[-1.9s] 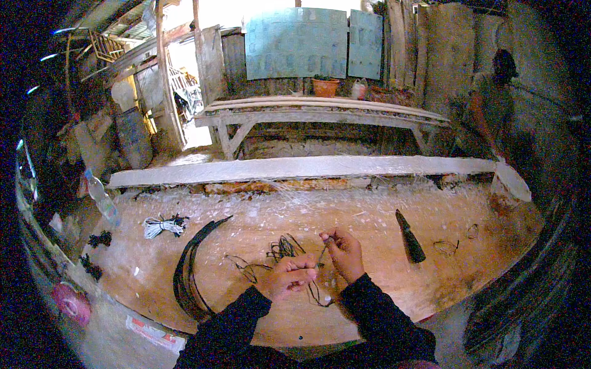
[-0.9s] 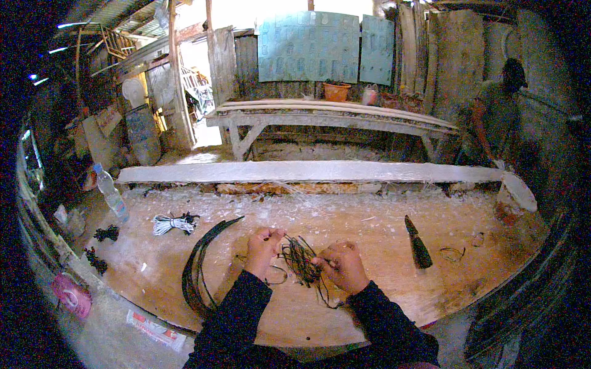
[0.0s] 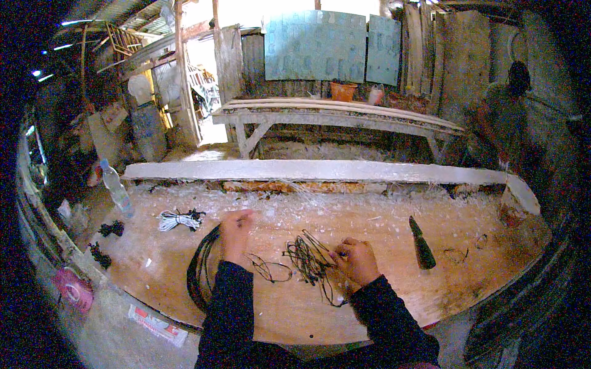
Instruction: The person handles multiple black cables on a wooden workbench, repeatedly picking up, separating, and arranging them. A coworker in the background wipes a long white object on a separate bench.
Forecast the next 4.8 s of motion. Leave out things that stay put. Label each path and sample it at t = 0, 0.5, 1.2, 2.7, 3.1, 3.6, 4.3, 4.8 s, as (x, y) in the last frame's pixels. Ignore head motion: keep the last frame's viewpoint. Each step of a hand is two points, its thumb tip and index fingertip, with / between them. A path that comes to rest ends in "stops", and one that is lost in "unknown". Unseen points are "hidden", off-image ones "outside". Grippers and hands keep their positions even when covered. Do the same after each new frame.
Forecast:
wide black strip: hidden (202, 246) (202, 237) (318, 257) stops
left hand: (250, 219)/(248, 215) (224, 240)/(221, 232) (225, 226)/(221, 223) (311, 250)/(311, 243) (313, 251)/(317, 246) (311, 247)/(316, 243) (320, 255)/(323, 247) (315, 252)/(318, 244)
right hand: (331, 254)/(335, 252) (325, 291)/(326, 280) (332, 252)/(332, 240) (321, 262)/(322, 257) (320, 263)/(324, 257) (326, 259)/(325, 260) (328, 253)/(330, 250) (323, 260)/(324, 250)

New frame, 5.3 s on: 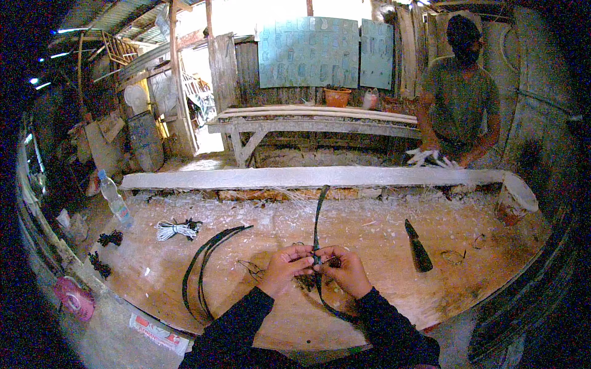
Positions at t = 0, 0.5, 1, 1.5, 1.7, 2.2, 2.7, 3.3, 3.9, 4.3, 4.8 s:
left hand: (310, 258)/(313, 250) (310, 258)/(313, 250) (312, 261)/(313, 251) (312, 260)/(312, 251) (311, 261)/(312, 252) (311, 263)/(312, 255) (313, 263)/(314, 249) (319, 273)/(319, 251) (313, 265)/(309, 248) (310, 263)/(308, 246) (310, 259)/(307, 242)
right hand: (318, 268)/(318, 255) (317, 269)/(317, 256) (315, 269)/(316, 255) (317, 268)/(317, 258) (317, 267)/(317, 257) (323, 264)/(326, 261) (326, 260)/(327, 259) (334, 252)/(335, 248) (318, 265)/(323, 254) (320, 263)/(325, 262) (326, 257)/(333, 257)

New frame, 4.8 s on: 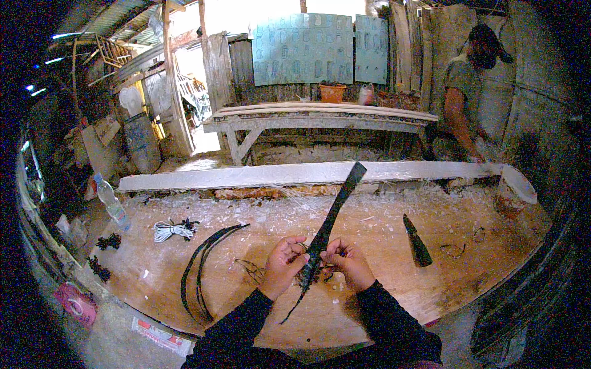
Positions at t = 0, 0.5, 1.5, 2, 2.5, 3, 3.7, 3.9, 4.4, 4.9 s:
right hand: (324, 254)/(331, 254) (325, 254)/(331, 250) (320, 262)/(324, 245) (324, 256)/(328, 241) (317, 264)/(321, 243) (320, 264)/(323, 240) (319, 270)/(318, 244) (316, 276)/(313, 248) (318, 255)/(321, 246) (327, 251)/(327, 256)

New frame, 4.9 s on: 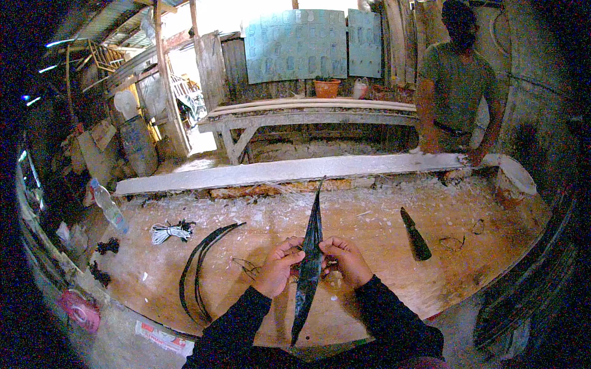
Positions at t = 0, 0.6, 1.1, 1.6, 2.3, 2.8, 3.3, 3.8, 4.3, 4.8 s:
wide black strip: (310, 260) (308, 262) (317, 268) (311, 273) (311, 278) (312, 279) (302, 278) (311, 275) (306, 269) (306, 265)
left hand: (305, 252)/(308, 243) (301, 247)/(302, 251) (309, 257)/(307, 262) (305, 253)/(306, 258) (309, 255)/(307, 259) (300, 247)/(303, 251) (288, 238)/(290, 244) (305, 252)/(304, 258) (307, 254)/(307, 253) (311, 258)/(311, 256)
right hand: (323, 247)/(324, 252) (318, 252)/(320, 257) (322, 242)/(324, 250) (320, 248)/(322, 257) (319, 250)/(321, 256) (318, 250)/(322, 259) (305, 269)/(314, 273) (317, 254)/(319, 259) stops

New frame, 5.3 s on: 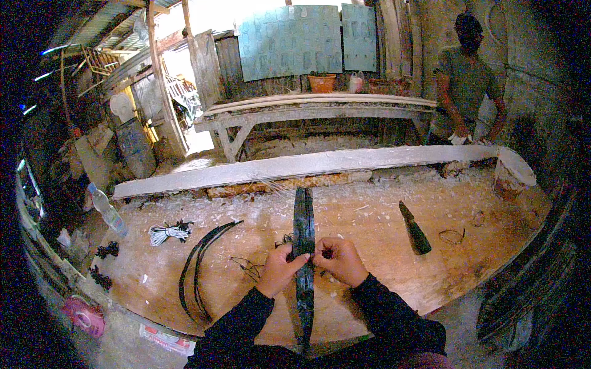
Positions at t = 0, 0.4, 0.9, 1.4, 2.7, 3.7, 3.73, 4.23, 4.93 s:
wide black strip: (305, 264) (305, 265) (304, 265) (302, 266) (302, 260) (170, 294) (187, 279) (312, 251) (310, 258)
left hand: (309, 256)/(310, 253) (309, 256)/(309, 252) (308, 256)/(309, 251) (303, 252)/(305, 250) (300, 253)/(305, 251) (150, 287)/(158, 282) (178, 279)/(187, 276) (315, 246)/(315, 244) (312, 247)/(311, 248)
right hand: (314, 258)/(320, 259) (314, 259)/(320, 260) (314, 260)/(320, 260) (317, 248)/(320, 250) (316, 255)/(320, 255) (335, 256)/(340, 252) (336, 257)/(341, 252) (318, 244)/(319, 250) (319, 250)/(324, 252)

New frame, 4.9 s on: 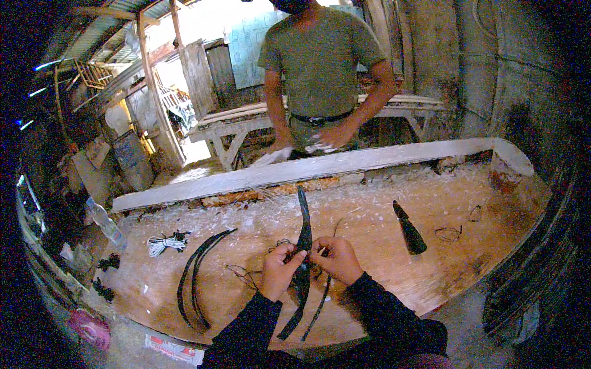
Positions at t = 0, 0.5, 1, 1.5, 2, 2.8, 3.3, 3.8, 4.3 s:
wide black strip: (303, 263) (302, 262) (303, 264) (301, 261) (287, 246) (218, 235) (207, 249) (235, 254) (290, 254)
narrow black strip: hidden hidden hidden hidden hidden (347, 234) (369, 232) (337, 241) (343, 263)
left hand: (304, 252)/(303, 253) (304, 252)/(303, 253) (305, 255)/(307, 253) (303, 254)/(306, 249) (275, 241)/(275, 238) (187, 228)/(193, 225) (178, 236)/(180, 231) (225, 228)/(231, 219) (292, 250)/(294, 248)
right hand: (311, 255)/(316, 257) (310, 255)/(316, 257) (308, 260)/(318, 260) (309, 254)/(313, 255) (317, 254)/(323, 254) (344, 240)/(354, 239) (376, 207)/(374, 215) (338, 233)/(341, 238) (342, 236)/(350, 243)

